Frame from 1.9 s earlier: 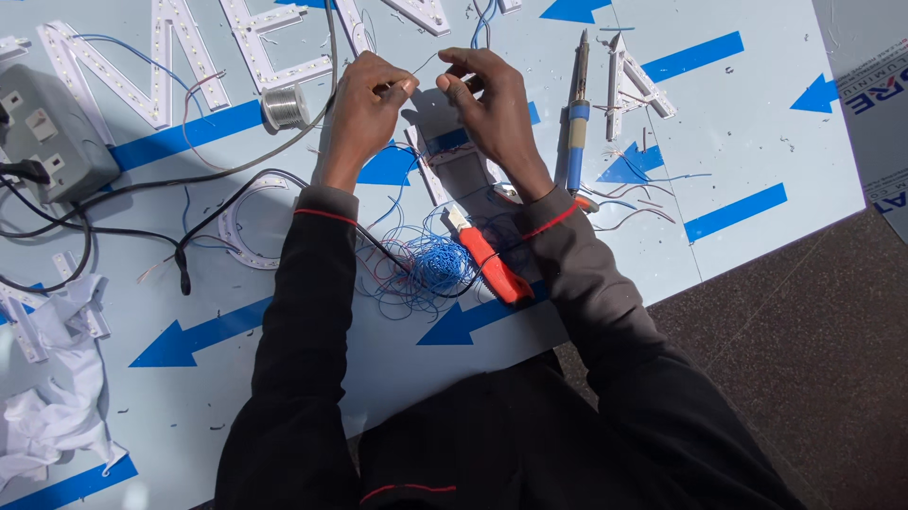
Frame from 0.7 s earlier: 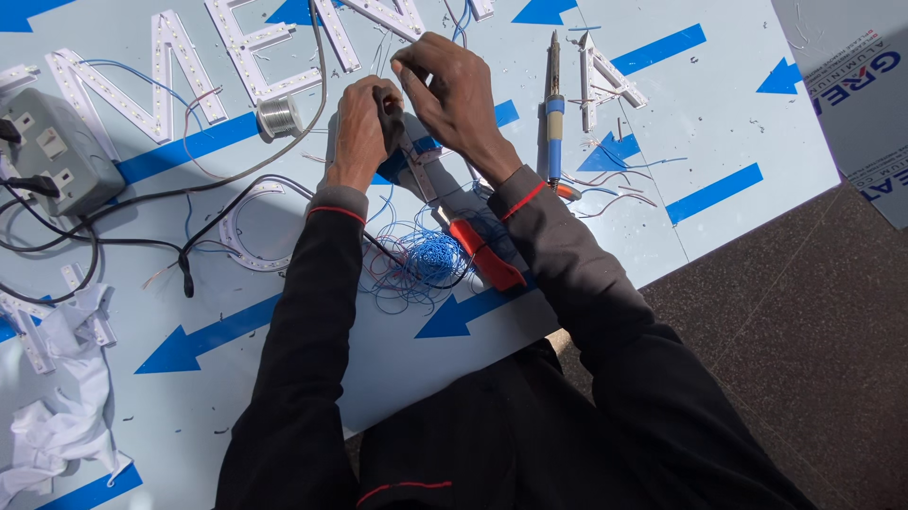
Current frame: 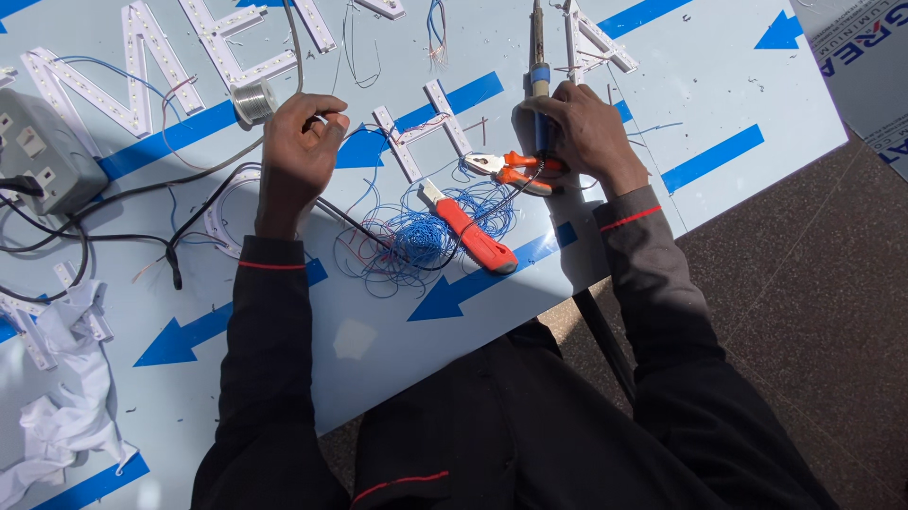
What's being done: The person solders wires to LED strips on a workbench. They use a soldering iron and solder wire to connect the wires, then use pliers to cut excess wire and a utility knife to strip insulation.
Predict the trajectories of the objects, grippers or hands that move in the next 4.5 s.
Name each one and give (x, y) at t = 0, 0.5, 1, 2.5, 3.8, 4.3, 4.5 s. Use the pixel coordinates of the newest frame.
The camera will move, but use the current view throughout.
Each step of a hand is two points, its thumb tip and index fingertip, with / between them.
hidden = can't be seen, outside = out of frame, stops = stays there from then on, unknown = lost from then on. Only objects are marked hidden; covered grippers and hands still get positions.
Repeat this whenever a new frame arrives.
soldering iron with blue and beige handle: (541, 76) (578, 51) (543, 51) (488, 125) (483, 125) stops
thin strand of silver solder wire: (338, 120) (380, 136) (355, 87) (386, 131) stops
left hand: (340, 123)/(343, 112) (373, 147)/(372, 135) (353, 87)/(357, 79) (375, 129)/(376, 126) stops
right hand: (556, 131)/(529, 102) (553, 102)/(577, 92) (552, 94)/(564, 65) (520, 123)/(514, 115) stops

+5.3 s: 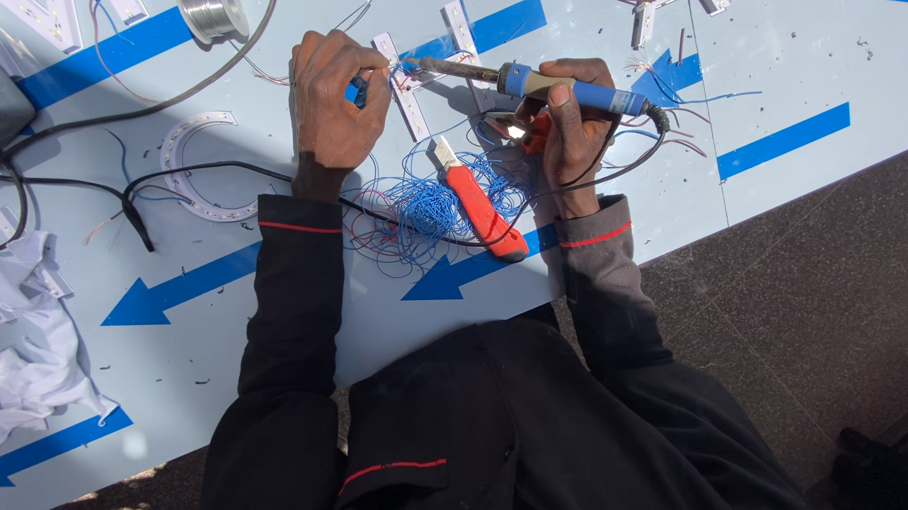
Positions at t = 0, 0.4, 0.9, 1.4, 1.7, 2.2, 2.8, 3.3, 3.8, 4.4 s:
soldering iron with blue and beige handle: (514, 81) (518, 78) (615, 5) (616, 17) stops
orange-handled pliers: (532, 135) (532, 135) (532, 135) (532, 135) (539, 136) (595, 66) (515, 75) (485, 64) (480, 59) (473, 58)
thin strand of silver solder wire: (393, 69) (393, 68) (369, 71) (388, 81) (393, 82) (410, 85) hidden hidden hidden hidden
left hand: (380, 70)/(383, 63) (385, 67)/(383, 59) (350, 76)/(355, 67) (385, 94)/(380, 82) (385, 93)/(386, 80) (408, 82)/(404, 82) (445, 66)/(440, 60) stops
right hand: (557, 91)/(549, 71) (562, 89)/(555, 70) (614, 61)/(616, 29) (682, 85)/(659, 56) (540, 162)/(536, 116) (583, 98)/(555, 38) (529, 112)/(508, 56) (496, 86)/(498, 69) (488, 81)/(498, 64) (482, 79)/(492, 69)

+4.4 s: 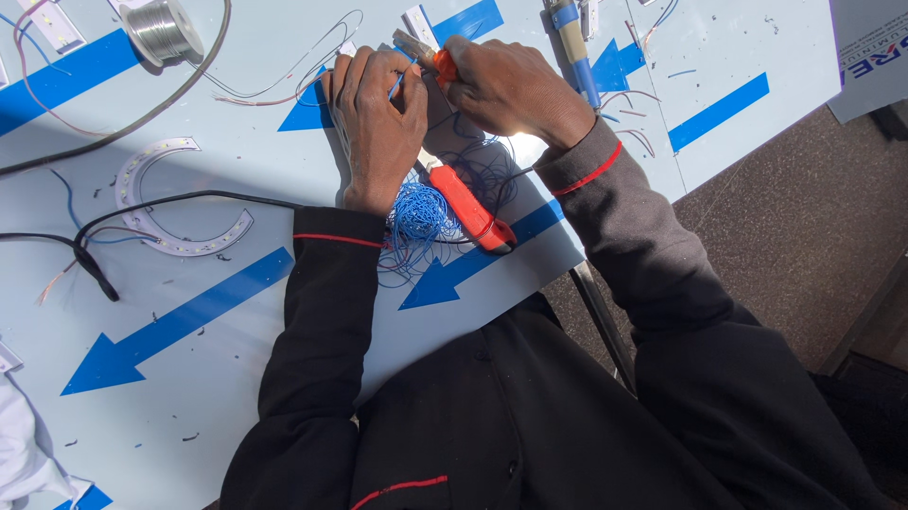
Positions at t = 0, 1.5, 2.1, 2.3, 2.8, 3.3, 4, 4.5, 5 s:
soldering iron with blue and beige handle: (565, 16) (565, 16) (565, 16) (565, 16) (565, 16) (565, 16) (565, 16) (568, 16) (544, 87)
orange-handled pliers: (441, 64) (518, 133) (532, 138) stops
thin strand of silver solder wire: hidden (339, 122) (318, 162) (250, 176) hidden hidden hidden hidden hidden
short blue lead wire: hidden hidden (325, 78) (325, 78) (395, 77) (323, 38) (383, 93) hidden hidden
left hand: (411, 70)/(407, 73) (328, 115)/(333, 120) (321, 155)/(301, 162) (263, 186)/(254, 153) (374, 82)/(378, 82) (245, 28)/outside (376, 90)/(377, 85) (351, 97)/(371, 82) (357, 99)/(373, 84)
right hand: (450, 84)/(457, 74) (516, 153)/(514, 120) (448, 99)/(438, 68) (419, 78)/(404, 39) (418, 61)/(417, 59) (406, 85)/(410, 83) (410, 102)/(402, 84) (564, 81)/(593, 43) (564, 133)/(572, 114)

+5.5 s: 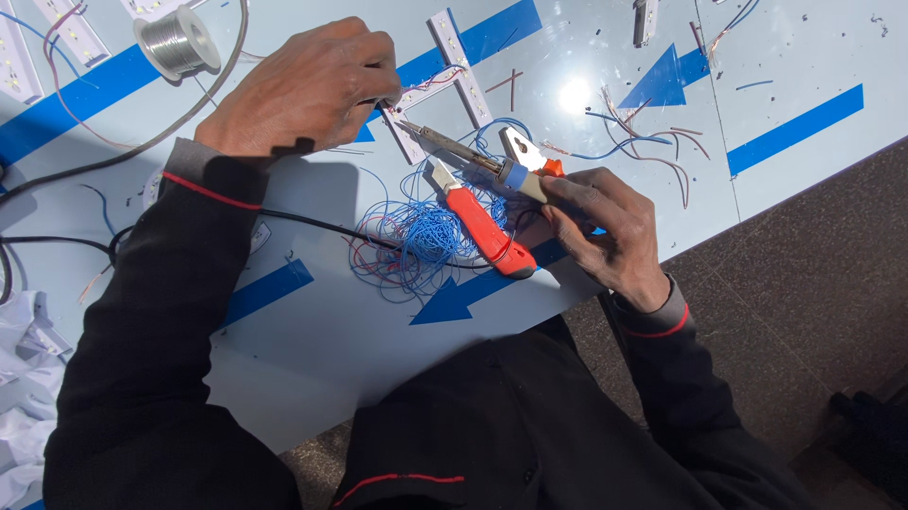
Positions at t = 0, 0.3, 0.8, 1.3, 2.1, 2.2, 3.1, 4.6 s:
left hand: (379, 99)/(390, 88) (375, 96)/(387, 93) (373, 94)/(381, 95) (378, 93)/(378, 100) (364, 108)/(378, 108) (362, 115)/(382, 106) (388, 110)/(377, 115) (359, 107)/(358, 107)

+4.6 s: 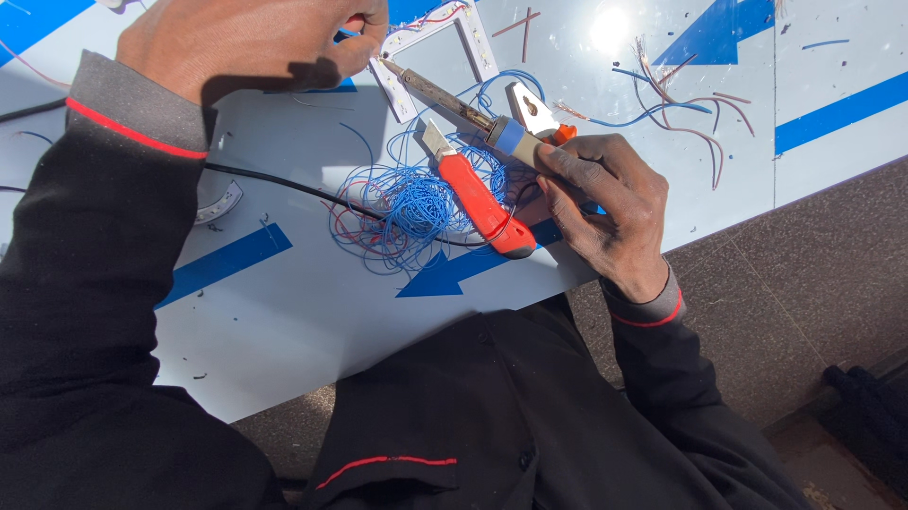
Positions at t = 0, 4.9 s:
soldering iron with blue and beige handle: (508, 137) (613, 18)
left hand: (341, 45)/(340, 45) (324, 21)/(337, 1)
right hand: (547, 176)/(547, 151) (608, 105)/(629, 45)

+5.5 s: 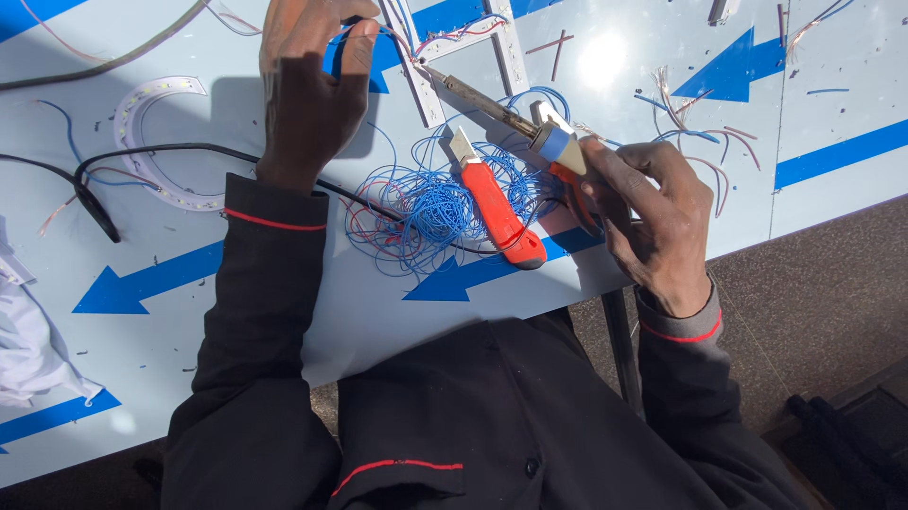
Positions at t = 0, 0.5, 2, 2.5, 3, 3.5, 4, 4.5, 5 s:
soldering iron with blue and beige handle: (552, 143) (537, 127) outside outside outside outside (792, 152) outside (760, 104)
left hand: (368, 46)/(345, 23) (370, 39)/(380, 28) (392, 39)/(410, 7) (414, 30)/(415, 16) (256, 56)/(283, 52) (124, 66)/(84, 24) (568, 294)/(582, 252) (457, 313)/(474, 275) (486, 302)/(513, 287)
right hand: (599, 180)/(592, 146) (586, 158)/(577, 130) (662, 73)/(679, 20) (659, 70)/(673, 21) (682, 80)/(709, 18) (806, 95)/(816, 36) (733, 226)/(724, 171) (898, 278)/(887, 153) (705, 193)/(690, 143)

